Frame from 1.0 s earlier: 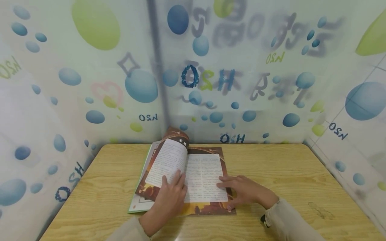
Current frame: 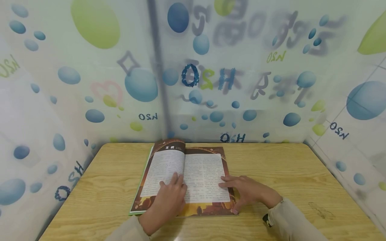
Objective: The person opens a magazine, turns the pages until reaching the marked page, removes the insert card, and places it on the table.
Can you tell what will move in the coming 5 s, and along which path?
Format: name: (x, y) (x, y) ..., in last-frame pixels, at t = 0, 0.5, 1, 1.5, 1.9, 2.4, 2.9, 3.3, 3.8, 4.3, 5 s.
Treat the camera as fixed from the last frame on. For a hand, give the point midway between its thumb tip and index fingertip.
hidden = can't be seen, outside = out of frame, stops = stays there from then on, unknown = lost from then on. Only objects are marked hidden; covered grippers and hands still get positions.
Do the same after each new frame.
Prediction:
left hand: (179, 192) (181, 192) (193, 197) (194, 202) (191, 196) (197, 189) (197, 189) (192, 191) (185, 193) (181, 193) (179, 193)

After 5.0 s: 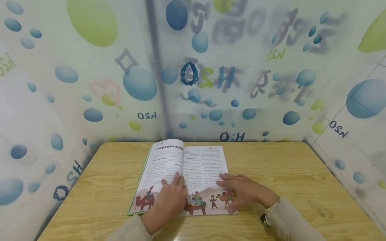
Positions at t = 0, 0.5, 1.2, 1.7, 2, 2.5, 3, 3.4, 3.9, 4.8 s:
left hand: (178, 193) (178, 192) (178, 190) (186, 192) (189, 198) (188, 193) (197, 189) (198, 191) (192, 191) (181, 190)
right hand: (218, 196) (219, 196) (217, 194) (215, 187) (215, 184) (216, 181) (218, 178) (222, 170) (217, 189) (217, 192)

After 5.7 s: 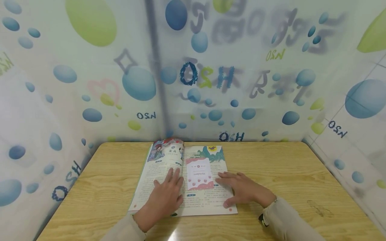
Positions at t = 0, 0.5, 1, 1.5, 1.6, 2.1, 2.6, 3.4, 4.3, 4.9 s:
pink and white card: (200, 173) (200, 173) (199, 174) (199, 174) (200, 174) (203, 177) (203, 179) (208, 176) (244, 169) (261, 177)
right hand: (216, 192) (208, 173) (194, 166) (193, 168) (193, 168) (200, 168) (201, 165) (208, 157) (244, 151) (257, 160)

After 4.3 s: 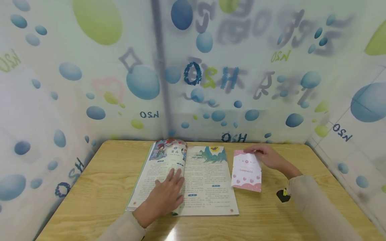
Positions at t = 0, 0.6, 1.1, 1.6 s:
pink and white card: (247, 171) (264, 180) stops
right hand: (246, 152) (260, 161) (258, 168) (257, 168)

